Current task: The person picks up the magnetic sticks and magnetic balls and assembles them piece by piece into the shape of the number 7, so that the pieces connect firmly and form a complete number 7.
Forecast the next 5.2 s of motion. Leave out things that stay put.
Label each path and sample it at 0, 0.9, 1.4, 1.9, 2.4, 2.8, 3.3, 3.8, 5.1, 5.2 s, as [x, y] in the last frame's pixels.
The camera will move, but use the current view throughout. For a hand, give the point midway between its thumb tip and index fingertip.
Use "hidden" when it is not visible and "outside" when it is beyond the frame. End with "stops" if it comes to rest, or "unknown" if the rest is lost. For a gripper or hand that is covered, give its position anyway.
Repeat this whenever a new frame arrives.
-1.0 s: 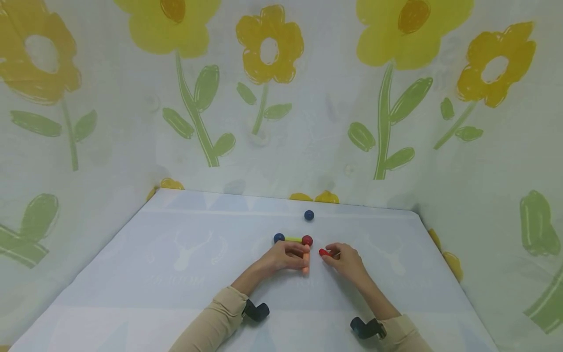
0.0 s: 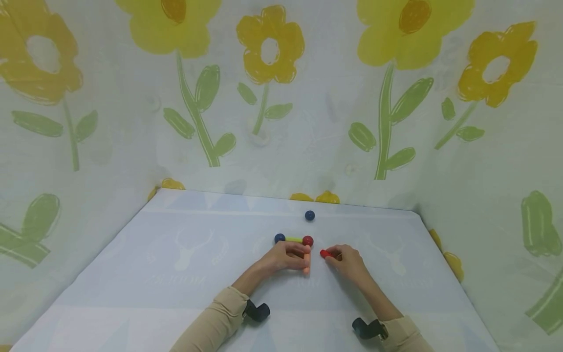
red magnetic stick: [325, 254] [326, 255] [325, 260] [325, 266] [322, 269] [319, 277] [313, 285] [308, 287] [313, 287] [314, 287]
right hand: [326, 257] [326, 258] [324, 261] [322, 263] [320, 268] [317, 276] [312, 283] [306, 285] [313, 285] [312, 287]

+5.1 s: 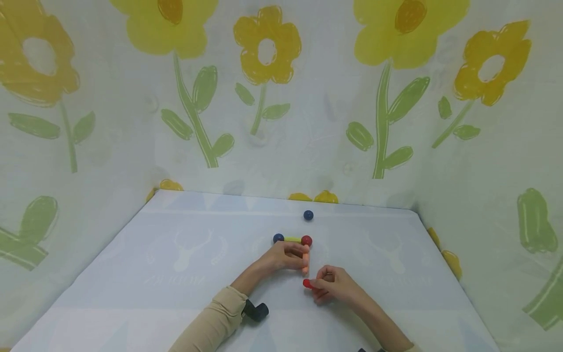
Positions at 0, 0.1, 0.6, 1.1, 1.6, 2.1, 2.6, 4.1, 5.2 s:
right hand: [312, 284] [311, 286] [307, 285] [305, 285] [303, 281] [303, 281] [302, 281] [316, 258] [314, 227]

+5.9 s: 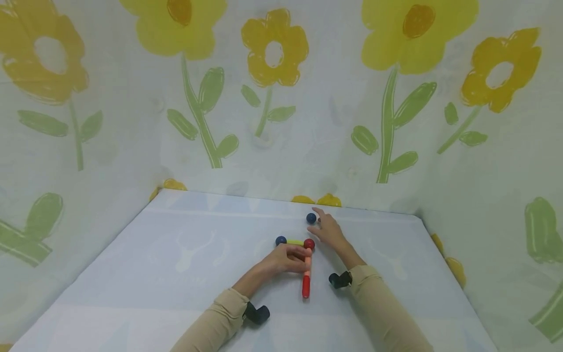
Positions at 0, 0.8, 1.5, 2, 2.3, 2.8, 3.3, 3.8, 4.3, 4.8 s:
dark blue magnetic ball: [311, 218] [312, 222] [315, 226] [318, 231] [321, 232] [323, 237] [324, 247] [323, 256] [321, 268] [317, 279]
right hand: [309, 220] [309, 222] [312, 227] [315, 232] [317, 234] [319, 240] [320, 249] [319, 260] [317, 271] [313, 283]

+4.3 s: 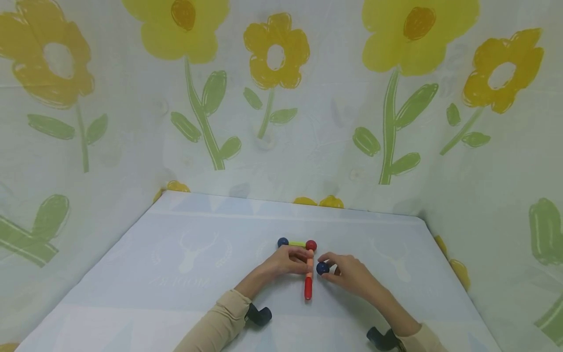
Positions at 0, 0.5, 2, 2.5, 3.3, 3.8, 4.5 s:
dark blue magnetic ball: [323, 269] [319, 280] [316, 302] [311, 307] [305, 307] stops
left hand: [310, 264] [310, 263] [310, 264] [310, 264] [310, 263] [308, 270] [284, 278]
right hand: [319, 272] [315, 284] [312, 308] [307, 312] [301, 312] [301, 313] [303, 302]

